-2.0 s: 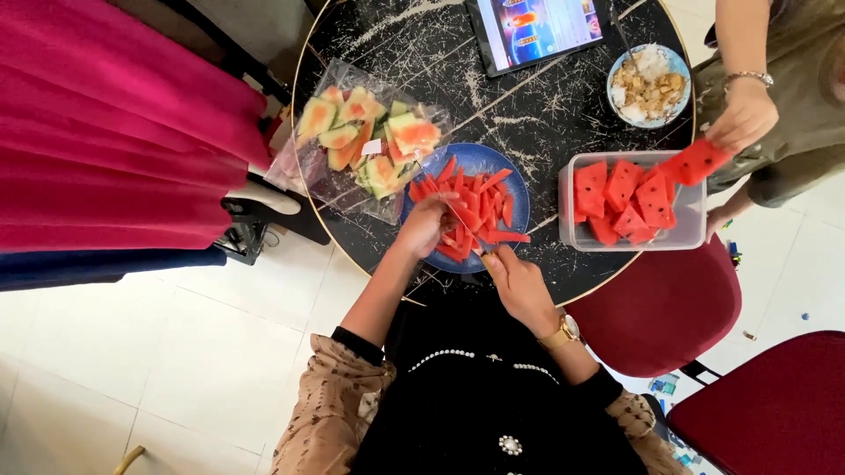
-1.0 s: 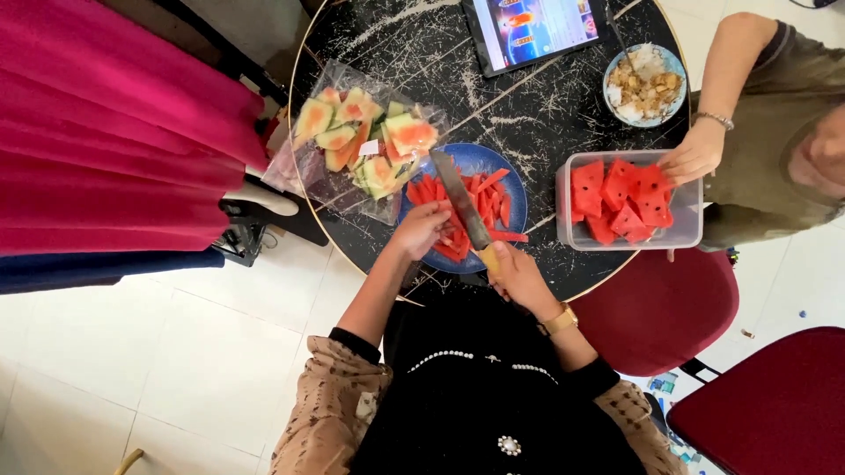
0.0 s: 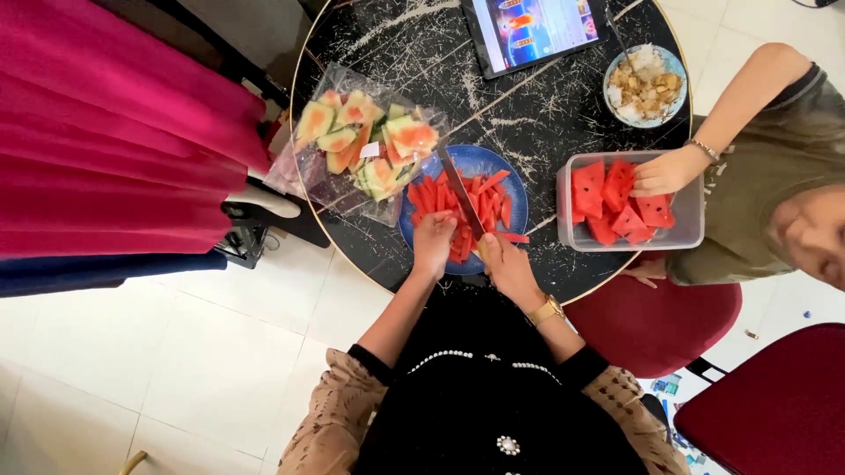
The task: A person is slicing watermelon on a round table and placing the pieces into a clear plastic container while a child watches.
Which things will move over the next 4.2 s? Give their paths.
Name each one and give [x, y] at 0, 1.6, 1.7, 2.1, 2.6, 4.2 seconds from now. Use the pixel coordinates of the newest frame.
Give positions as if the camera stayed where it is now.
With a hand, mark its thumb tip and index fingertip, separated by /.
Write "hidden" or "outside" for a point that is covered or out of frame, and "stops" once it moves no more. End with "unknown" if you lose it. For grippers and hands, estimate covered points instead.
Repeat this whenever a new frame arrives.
large knife with yellow handle: [466, 203] [540, 218] [547, 231] [551, 240] [559, 245] [491, 199]
clear plastic bag of watermelon rinds: [360, 142] [360, 142] [360, 142] [357, 139] [349, 136] [311, 248]
left hand: [453, 216]/[448, 211] [563, 269]/[563, 217] [477, 230]/[483, 180] [387, 206]/[395, 163] [351, 132]/[364, 131] [163, 246]/[175, 227]
right hand: [487, 232]/[482, 251] [560, 339]/[581, 337] [568, 272]/[541, 293] [571, 280]/[543, 301] [576, 284]/[547, 312] [506, 250]/[541, 236]

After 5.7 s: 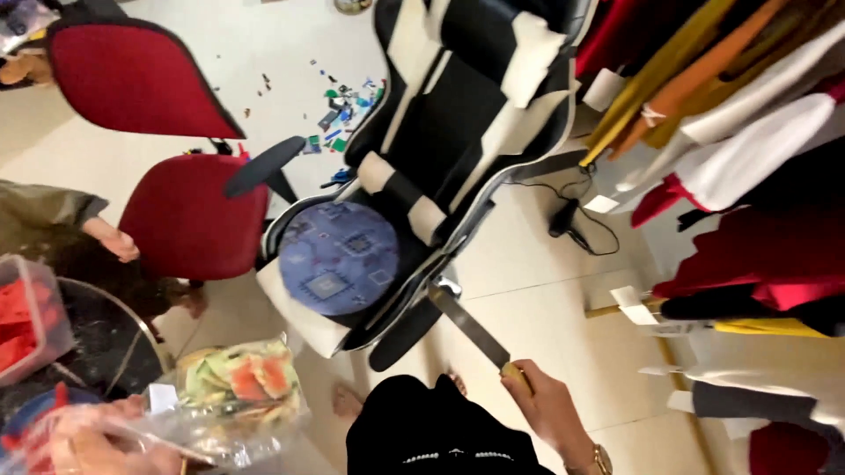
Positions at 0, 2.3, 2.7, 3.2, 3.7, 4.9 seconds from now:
large knife with yellow handle: [479, 336] hidden outside [530, 26] outside outside
clear plastic bag of watermelon rinds: [227, 393] [619, 290] [674, 333] [630, 343] [566, 210] [260, 10]
black and white gaming chair: [416, 185] [478, 146] [493, 190] [519, 238] [352, 412] [352, 412]
left hand: [122, 393]/[137, 422] [656, 369]/[661, 353] [697, 424]/[693, 404] [646, 388]/[642, 369] [548, 239]/[561, 233] [240, 5]/[256, 6]
right hand: [503, 382]/[506, 382] outside outside/[537, 1] [585, 89]/[566, 105] [555, 26]/[547, 34] outside

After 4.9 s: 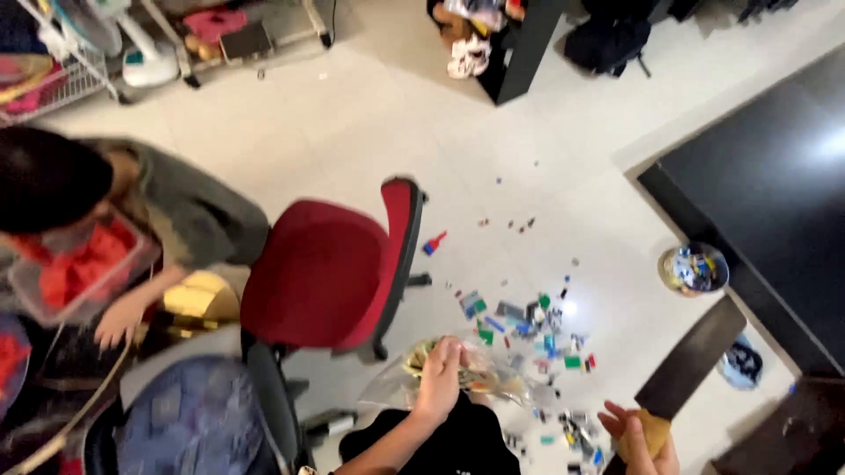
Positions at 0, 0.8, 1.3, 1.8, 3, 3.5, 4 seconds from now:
large knife with yellow handle: [684, 369] outside outside outside outside hidden hidden
clear plastic bag of watermelon rinds: [456, 373] [474, 80] outside outside outside outside outside
left hand: [455, 341]/[462, 363] [442, 81]/[455, 86] outside outside outside outside outside
right hand: [636, 411]/[627, 411] [583, 27]/[579, 42] outside outside outside outside outside

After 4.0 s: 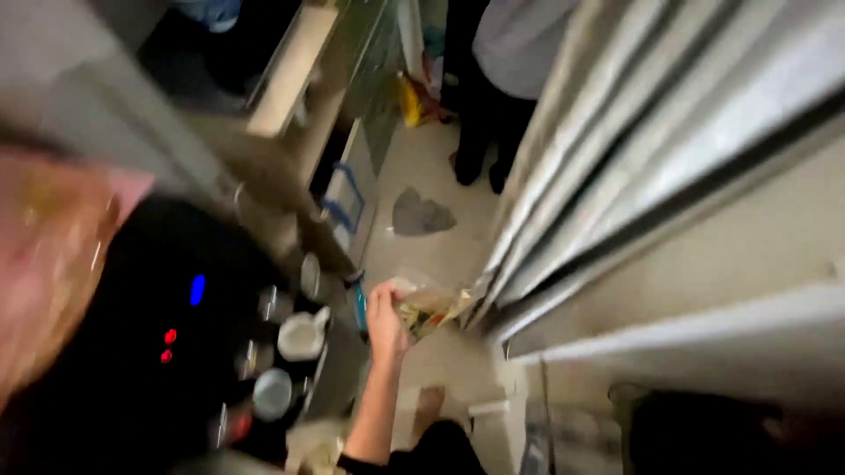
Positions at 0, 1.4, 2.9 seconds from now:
large knife with yellow handle: hidden [527, 106] [778, 106]
clear plastic bag of watermelon rinds: [429, 307] [413, 135] [618, 65]
left hand: [387, 289]/[393, 287] [386, 128]/[397, 131] [617, 48]/[618, 59]
right hand: [507, 467]/[517, 450] [509, 125]/[508, 137] [745, 103]/[727, 117]

